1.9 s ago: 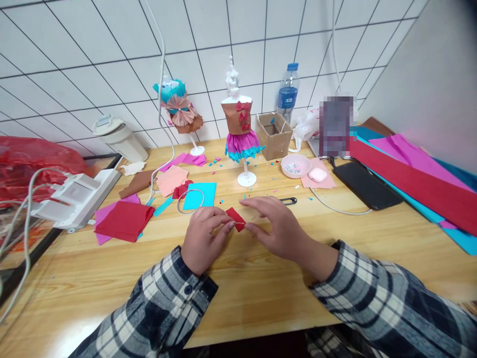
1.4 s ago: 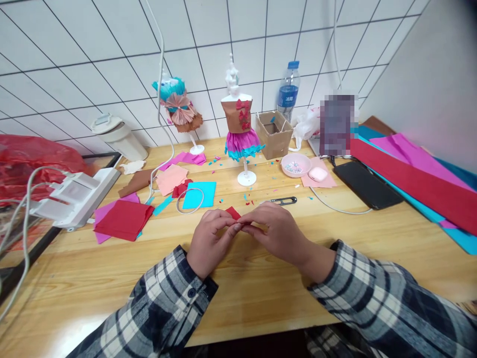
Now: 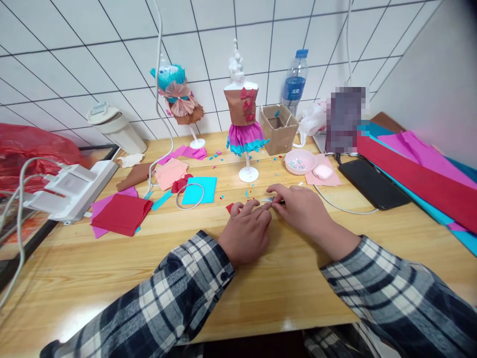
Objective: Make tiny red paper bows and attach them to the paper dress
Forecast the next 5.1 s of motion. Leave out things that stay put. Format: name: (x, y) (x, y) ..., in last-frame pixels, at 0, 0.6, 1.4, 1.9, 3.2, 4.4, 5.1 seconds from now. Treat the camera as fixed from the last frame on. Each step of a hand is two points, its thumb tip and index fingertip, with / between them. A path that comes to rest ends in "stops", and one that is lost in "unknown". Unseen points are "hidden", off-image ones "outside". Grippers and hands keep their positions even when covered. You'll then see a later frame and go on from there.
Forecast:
small red paper piece: (230, 208) (230, 208) (239, 217) (239, 215) (238, 217) (242, 215) (242, 211)
black thread snips: (271, 200) (271, 199) (282, 195) stops
left hand: (263, 230)/(270, 225) (268, 227)/(271, 224) (238, 216)/(242, 214) (243, 227)/(243, 220) (241, 233)/(243, 220) (242, 229)/(244, 226) (242, 227)/(246, 223)
right hand: (277, 202)/(270, 192) (276, 202)/(271, 194) (274, 206)/(266, 204) (249, 196)/(252, 199) (270, 186)/(266, 180) (294, 186)/(277, 168) (248, 224)/(250, 226)

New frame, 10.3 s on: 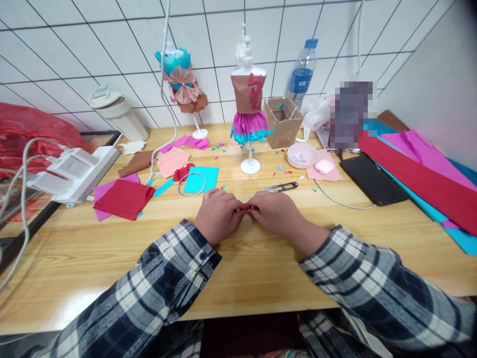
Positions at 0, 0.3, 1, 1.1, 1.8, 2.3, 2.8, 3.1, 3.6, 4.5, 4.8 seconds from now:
small red paper piece: (245, 207) (245, 208) (246, 207) (246, 207) (246, 207) (244, 210) (244, 208) (244, 210) (239, 201) (241, 201) (241, 196)
left hand: (244, 210)/(243, 212) (243, 210)/(244, 210) (242, 210)/(243, 212) (242, 210)/(243, 212) (244, 209)/(244, 212) (238, 210)/(239, 201) (240, 209)/(242, 210) (240, 209)/(241, 212) (234, 203)/(232, 206) (238, 204)/(235, 207) (237, 199)/(236, 203)
right hand: (249, 208)/(250, 210) (250, 208)/(251, 212) (250, 208)/(250, 210) (250, 207)/(250, 210) (251, 208)/(249, 211) (252, 208)/(252, 210) (248, 208)/(250, 211) (250, 207)/(250, 209) (287, 184)/(284, 183) (276, 188)/(275, 190) (255, 201)/(249, 206)

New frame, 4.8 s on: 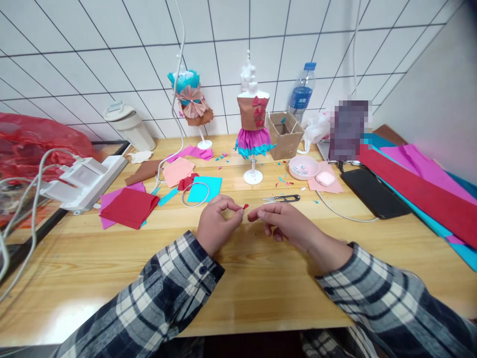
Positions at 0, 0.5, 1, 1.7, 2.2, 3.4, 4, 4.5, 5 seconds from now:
small red paper piece: (245, 207) (252, 212) (252, 215) (255, 216) (252, 214) (253, 215) (250, 208) (254, 219) (253, 228)
left hand: (241, 210)/(240, 214) (248, 215)/(246, 218) (249, 218)/(248, 220) (253, 220)/(251, 223) (248, 215)/(246, 219) (255, 220)/(251, 220) (248, 210)/(247, 214) (250, 219)/(251, 220) (249, 228)/(253, 229)
right hand: (259, 213)/(253, 217) (248, 219)/(251, 224) (251, 220)/(255, 222) (255, 222)/(258, 221) (254, 215)/(250, 217) (255, 219)/(258, 224) (252, 215)/(251, 218) (253, 219)/(255, 221) (257, 223)/(255, 227)

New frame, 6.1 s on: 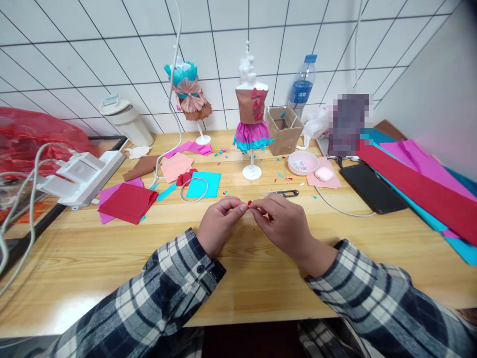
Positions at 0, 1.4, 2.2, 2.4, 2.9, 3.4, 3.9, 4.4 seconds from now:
small red paper piece: (249, 204) (249, 218) (248, 215) (248, 215) (250, 213) (248, 217) (247, 208) (248, 213)
left hand: (248, 207)/(246, 209) (250, 220)/(250, 223) (248, 216)/(248, 217) (248, 216)/(248, 218) (248, 213)/(248, 217) (249, 215)/(249, 219) (244, 211)/(244, 214) (250, 214)/(248, 217)
right hand: (255, 210)/(252, 209) (254, 218)/(249, 219) (255, 216)/(248, 210) (256, 215)/(249, 214) (259, 213)/(250, 208) (255, 215)/(250, 215) (257, 213)/(250, 198) (256, 212)/(256, 213)

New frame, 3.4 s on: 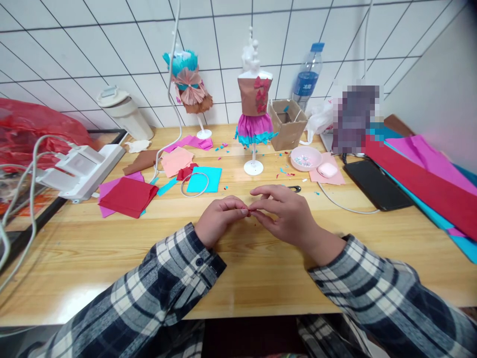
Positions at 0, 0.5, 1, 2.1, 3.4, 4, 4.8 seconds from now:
small red paper piece: (249, 213) (248, 203) (249, 209) (250, 208) (248, 207) (247, 203) (249, 207)
thin red paper strip: hidden hidden hidden hidden (293, 175) (251, 199) (253, 198)
left hand: (250, 210)/(250, 214) (245, 207)/(245, 210) (251, 210)/(249, 213) (250, 211)/(251, 207) (242, 209)/(245, 204) (250, 204)/(252, 209) (248, 204)/(250, 211)
right hand: (257, 211)/(251, 210) (259, 208)/(251, 193) (257, 208)/(257, 209) (256, 209)/(255, 210) (295, 177)/(294, 179) (250, 199)/(249, 202) (258, 193)/(260, 197)

